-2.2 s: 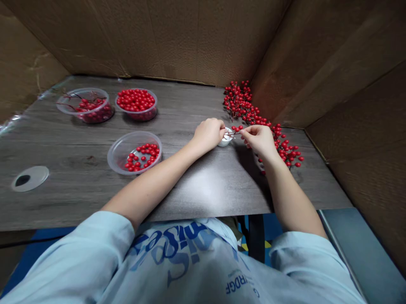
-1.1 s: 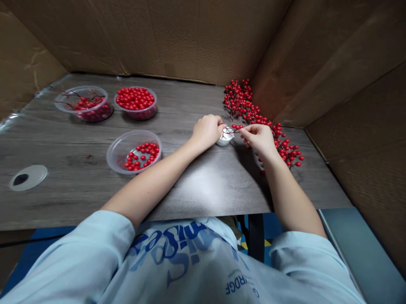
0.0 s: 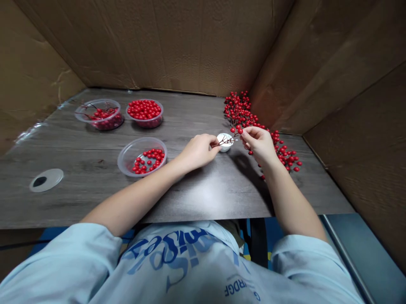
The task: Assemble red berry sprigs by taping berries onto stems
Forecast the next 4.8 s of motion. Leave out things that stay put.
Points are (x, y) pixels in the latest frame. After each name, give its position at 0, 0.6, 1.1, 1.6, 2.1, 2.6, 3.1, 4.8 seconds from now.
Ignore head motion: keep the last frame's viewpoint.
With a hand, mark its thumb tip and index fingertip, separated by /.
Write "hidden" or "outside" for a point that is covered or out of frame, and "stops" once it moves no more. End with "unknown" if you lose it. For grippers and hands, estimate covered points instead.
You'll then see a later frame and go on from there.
red berry sprig with brown stem: (231, 138) (225, 141) (217, 135) (214, 135) (214, 136) (214, 136) (214, 135) hidden
left hand: (220, 148)/(220, 149) (217, 155)/(217, 160) (213, 151)/(213, 154) (211, 150)/(211, 155) stops
right hand: (239, 131)/(241, 135) (229, 133)/(232, 137) (226, 123)/(227, 123) (132, 160)/(130, 163) (134, 162)/(132, 162) (138, 162)/(135, 164) (144, 163)/(145, 163) (126, 148)/(126, 148)

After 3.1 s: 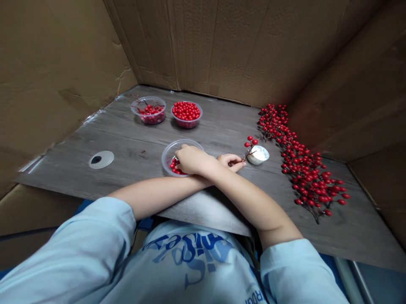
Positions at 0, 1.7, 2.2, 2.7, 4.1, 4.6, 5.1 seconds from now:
small red berry: hidden (175, 148) hidden hidden (251, 165) stops
right hand: (180, 162)/(179, 161) (173, 147)/(173, 147) (211, 174)/(201, 175) (221, 183)/(215, 183) (251, 167)/(251, 164) stops

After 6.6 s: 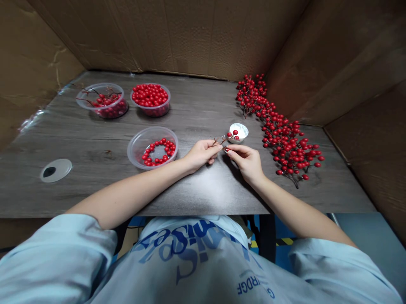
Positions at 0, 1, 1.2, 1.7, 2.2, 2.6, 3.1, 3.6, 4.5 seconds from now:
right hand: (227, 152)/(226, 148) (226, 152)/(226, 148) (226, 152)/(226, 148) (227, 151)/(227, 146) (226, 152)/(227, 143) (226, 151)/(227, 144) (224, 154)/(228, 143) (224, 154)/(229, 138) (223, 155)/(229, 143)

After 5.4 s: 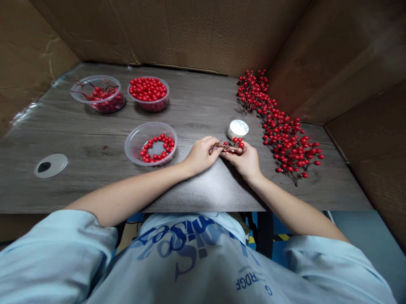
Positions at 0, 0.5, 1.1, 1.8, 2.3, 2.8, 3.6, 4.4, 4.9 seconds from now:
red berry sprig with brown stem: (230, 145) (229, 141) (226, 138) (226, 136) (227, 137) (227, 137) (222, 132) (228, 136) (228, 138)
small red berry: (224, 150) (224, 149) (225, 147) (225, 146) (225, 145) (225, 145) (223, 142) (225, 143) hidden
left hand: (220, 148)/(219, 151) (220, 146)/(219, 147) (219, 144)/(217, 145) (220, 143)/(218, 145) (220, 144)/(218, 146) (221, 144)/(218, 146) (218, 139)/(215, 141) (218, 142)/(217, 143) (218, 144)/(218, 144)
right hand: (220, 153)/(229, 144) (222, 154)/(227, 138) (224, 151)/(224, 147) (224, 149)/(226, 145) (224, 149)/(225, 145) (224, 149)/(225, 146) (230, 143)/(228, 145) (227, 148)/(230, 144) (227, 148)/(230, 144)

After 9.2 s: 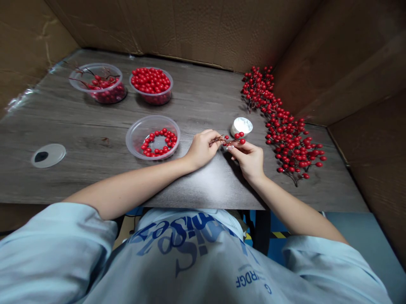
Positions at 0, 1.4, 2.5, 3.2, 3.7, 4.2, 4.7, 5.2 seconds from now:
small red berry: hidden hidden (232, 155) (236, 148) (238, 142) (235, 142) (233, 143) (231, 145)
right hand: (228, 147)/(228, 144) (229, 146)/(230, 142) (229, 146)/(230, 145) (229, 145)/(230, 145) (234, 144)/(237, 140) (234, 144)/(237, 140) (232, 145)/(235, 142) (231, 147)/(232, 142)

